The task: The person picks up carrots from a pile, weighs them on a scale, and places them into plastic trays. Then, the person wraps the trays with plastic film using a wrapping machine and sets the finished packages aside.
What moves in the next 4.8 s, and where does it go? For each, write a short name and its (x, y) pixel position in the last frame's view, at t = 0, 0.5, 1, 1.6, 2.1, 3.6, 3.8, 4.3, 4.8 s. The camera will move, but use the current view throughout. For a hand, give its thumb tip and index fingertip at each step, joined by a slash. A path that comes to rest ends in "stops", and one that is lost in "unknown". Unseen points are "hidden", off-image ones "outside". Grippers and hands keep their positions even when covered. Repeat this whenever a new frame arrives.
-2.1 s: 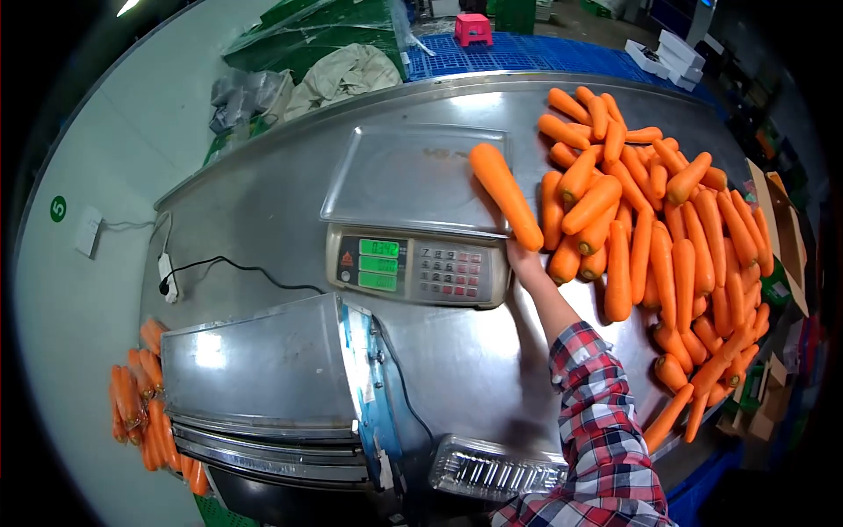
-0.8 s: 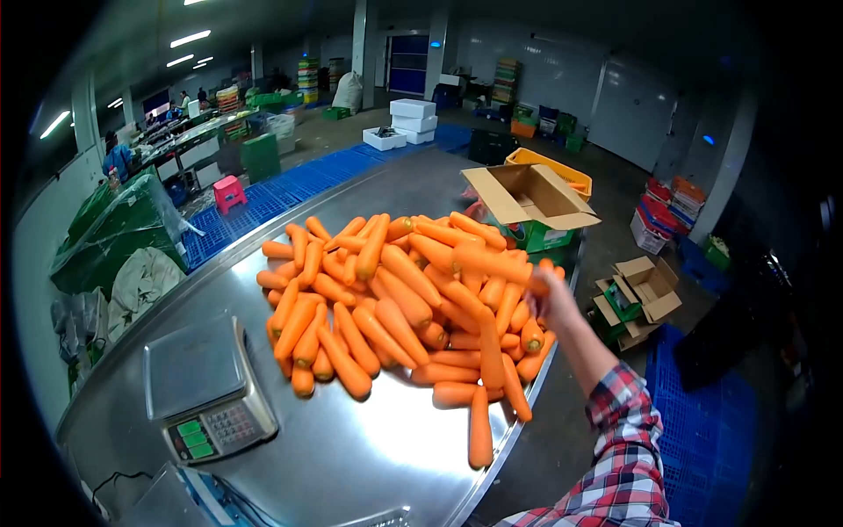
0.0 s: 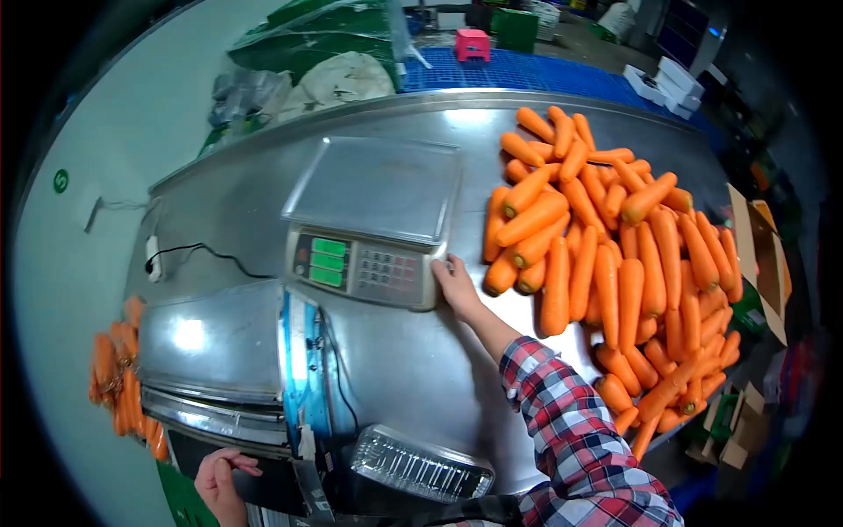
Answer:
digital weighing scale: (373, 221) (392, 233) (402, 239) stops
carrot: (556, 286) (556, 286) (556, 286) (562, 284) (448, 237) (416, 222) (416, 222) (411, 212) (199, 323)
clear plastic tray: (421, 465) (421, 465) (421, 465) (421, 465) (423, 464) (262, 383) (247, 335) (239, 345) (239, 345)
left hand: (218, 456)/(232, 452) (268, 445)/(288, 442) (334, 479)/(352, 477) (411, 479)/(426, 477) (410, 494)/(420, 487) (228, 469)/(227, 464) (195, 397)/(193, 390) (194, 393)/(197, 372) (231, 374)/(224, 312)
right hand: (435, 264)/(450, 252) (468, 273)/(481, 248) (480, 283)/(493, 260) (544, 324)/(571, 291) (467, 286)/(475, 241) (460, 489)/(456, 475) (411, 425)/(412, 407) (407, 229)/(431, 221) (443, 310)/(457, 285)

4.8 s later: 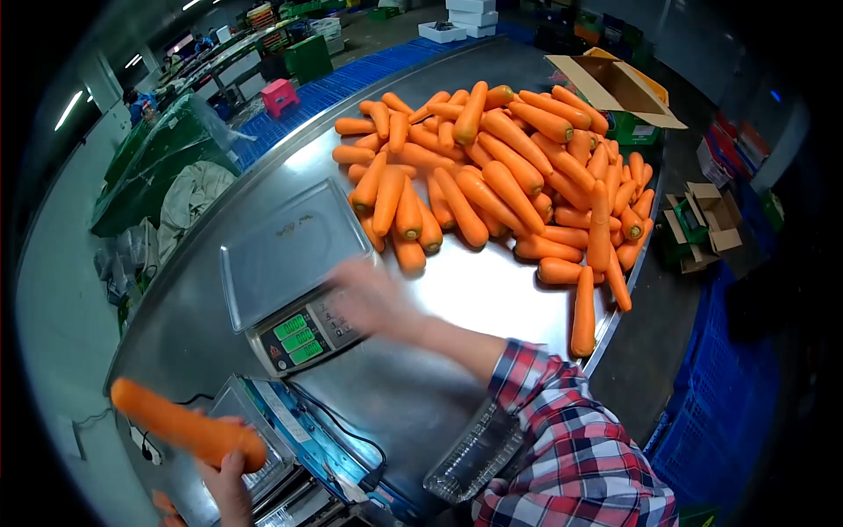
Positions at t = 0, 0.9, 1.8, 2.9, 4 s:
carrot: (188, 426) (243, 487) (217, 508) stops
carrot: (512, 195) (485, 192) (252, 426) (207, 489) (209, 492)
left hand: (232, 446)/(202, 409) (239, 515)/(206, 489) outside/(191, 506) outside (185, 502)/(185, 503)
right hand: (348, 299)/(344, 273) (476, 226)/(482, 211) (275, 423)/(281, 388) (285, 518)/(292, 516) (209, 470)/(224, 471)

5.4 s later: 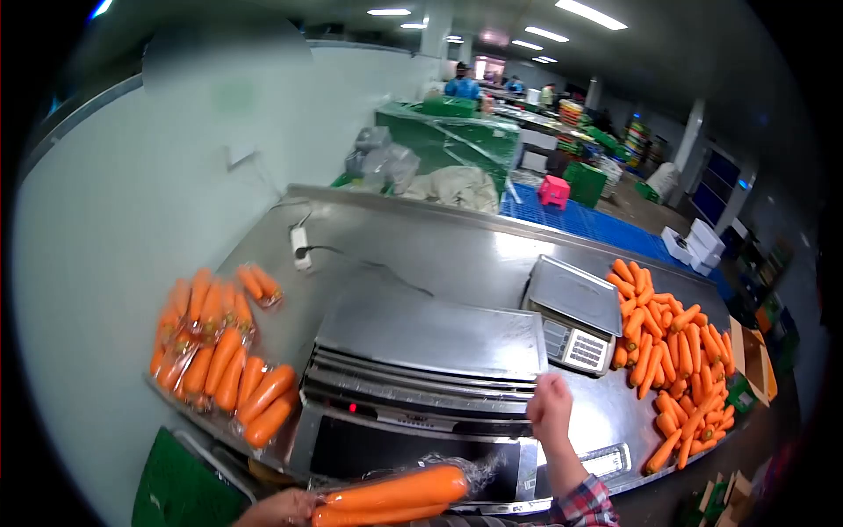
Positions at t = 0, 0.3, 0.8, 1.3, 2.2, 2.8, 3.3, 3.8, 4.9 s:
carrot: (379, 515) outside outside outside outside (373, 514) (274, 403) hidden hidden
carrot: (398, 490) (399, 497) (399, 498) (420, 498) outside (393, 489) (284, 423) hidden hidden
clear plastic tray: (391, 501) (391, 514) (393, 511) (411, 512) outside (383, 501) (280, 414) hidden hidden
clear plastic tray: (599, 462) (599, 462) (599, 462) (599, 462) (599, 462) (599, 462) (599, 462) (602, 462) (634, 413)
left hand: (317, 509)/(332, 502) (328, 524)/(349, 514) outside/(345, 526) (350, 526)/(364, 511) (376, 488)/(381, 479) (313, 475)/(329, 476) (274, 358)/(269, 350) (508, 469)/(514, 439) (608, 434)/(603, 431)
right hand: (523, 390)/(521, 389) (544, 388)/(520, 397) (471, 437)/(481, 452) (452, 464)/(452, 471) (412, 503)/(389, 508) (447, 452)/(419, 455) (568, 478)/(570, 462) (584, 484)/(587, 481) (690, 463)/(679, 456)

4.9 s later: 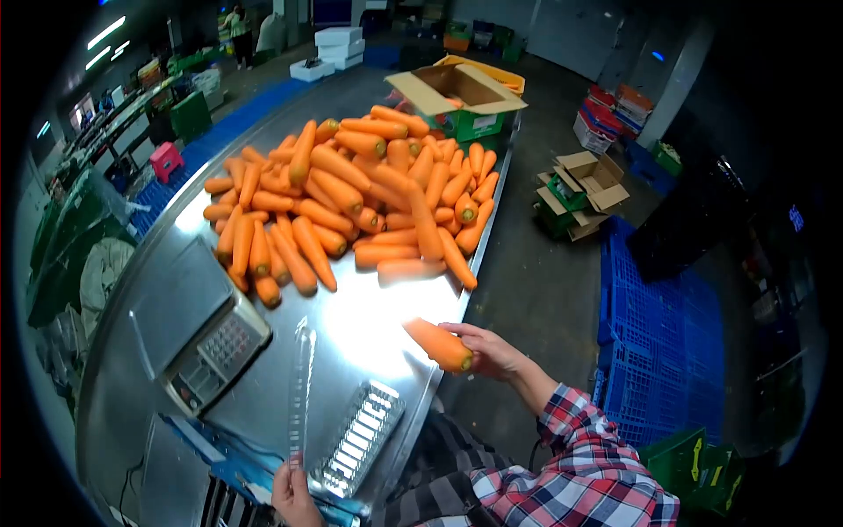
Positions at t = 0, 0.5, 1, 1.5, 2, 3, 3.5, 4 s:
carrot: (439, 345) (470, 185) (470, 106) hidden hidden hidden hidden hidden
clear plastic tray: (302, 393) (330, 283) (341, 260) (341, 277) (327, 343) (305, 390) (323, 378) (311, 381)
carrot: (425, 227) (425, 227) (425, 227) (425, 227) (399, 225) (339, 373) (316, 376) (322, 385)
left hand: (297, 472)/(293, 463) (336, 336)/(333, 336) (359, 289)/(347, 302) (355, 322)/(352, 319) (329, 388)/(326, 377) (367, 411)/(328, 378) (326, 407)/(297, 386) (327, 417)/(302, 408)
right hand: (462, 334)/(441, 323) (489, 191)/(481, 181) (474, 102)/(475, 95) (440, 176)/(442, 178) (401, 233)/(404, 215) (371, 342)/(370, 347) (458, 359)/(461, 356) (367, 270)/(346, 245)

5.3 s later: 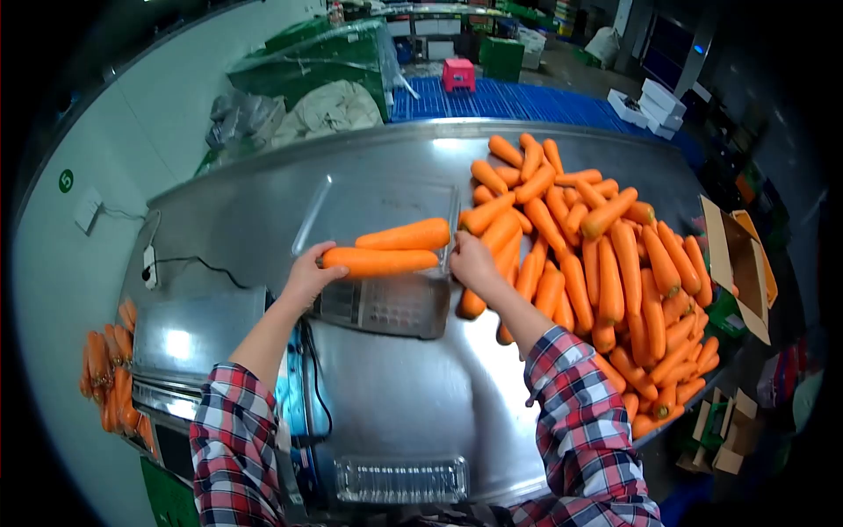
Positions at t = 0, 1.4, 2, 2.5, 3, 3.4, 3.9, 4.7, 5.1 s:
clear plastic tray: (389, 252) (346, 279) (168, 357) (168, 356) (168, 356) (168, 357) (177, 452) (197, 507) (182, 496)
carrot: (378, 261) (336, 279) (165, 364) (164, 362) (164, 362) (164, 364) (173, 456) (180, 504) (179, 505)
carrot: (404, 237) (369, 263) (171, 347) (169, 347) (169, 347) (168, 346) (176, 445) (196, 515) (181, 490)
left hand: (346, 273)/(335, 248) (288, 286)/(286, 262) (139, 368)/(136, 349) (139, 386)/(141, 393) (138, 323)/(145, 324) (140, 340)/(144, 349) (140, 427)/(145, 426) (124, 452)/(141, 461) (149, 458)/(179, 474)
right hand: (455, 256)/(452, 244) (416, 292)/(417, 297) (198, 378)/(210, 378) (207, 410)/(217, 415) (187, 323)/(190, 322) (196, 346)/(203, 358) (208, 455)/(218, 464) (169, 475)/(176, 474) (203, 467)/(191, 470)

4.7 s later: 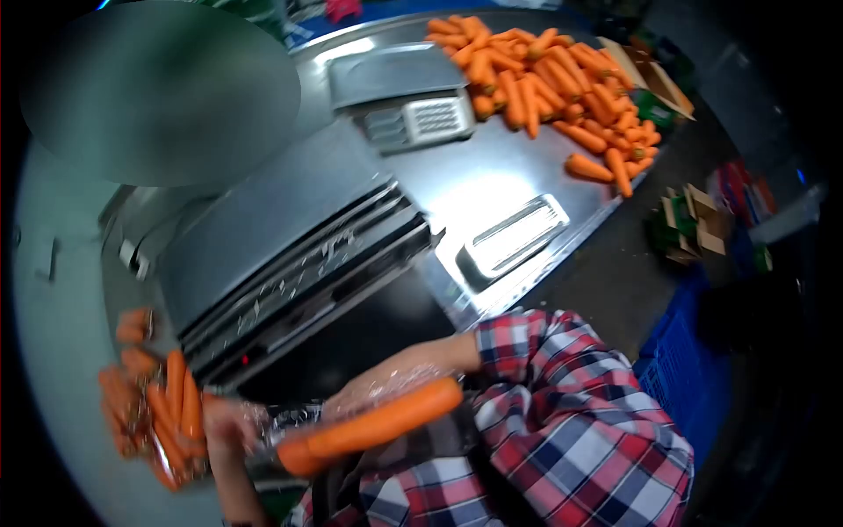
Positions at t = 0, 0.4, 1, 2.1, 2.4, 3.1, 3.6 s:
clear plastic tray: (369, 419) (344, 418) (146, 381) hidden hidden hidden hidden
carrot: (342, 445) (347, 443) (133, 380) hidden hidden hidden hidden
carrot: (385, 418) (343, 399) (149, 385) hidden hidden hidden hidden
carrot: (589, 169) (589, 169) (589, 169) (589, 169) (589, 169) (589, 169) (563, 180)
clear plastic tray: (514, 240) (514, 240) (514, 240) (529, 222) (526, 228) (548, 193) (507, 183)
left hand: (227, 431)/(255, 434) (271, 400)/(323, 383) (145, 431)/(146, 415) (522, 275)/(519, 259) (513, 264)/(514, 255) (518, 219)/(525, 204) (503, 196)/(494, 177)
right hand: (316, 389)/(318, 390) (369, 308)/(339, 358) (414, 236)/(401, 228) (548, 245)/(543, 243) (550, 249)/(547, 246) (571, 190)/(570, 184) (572, 162)/(566, 143)

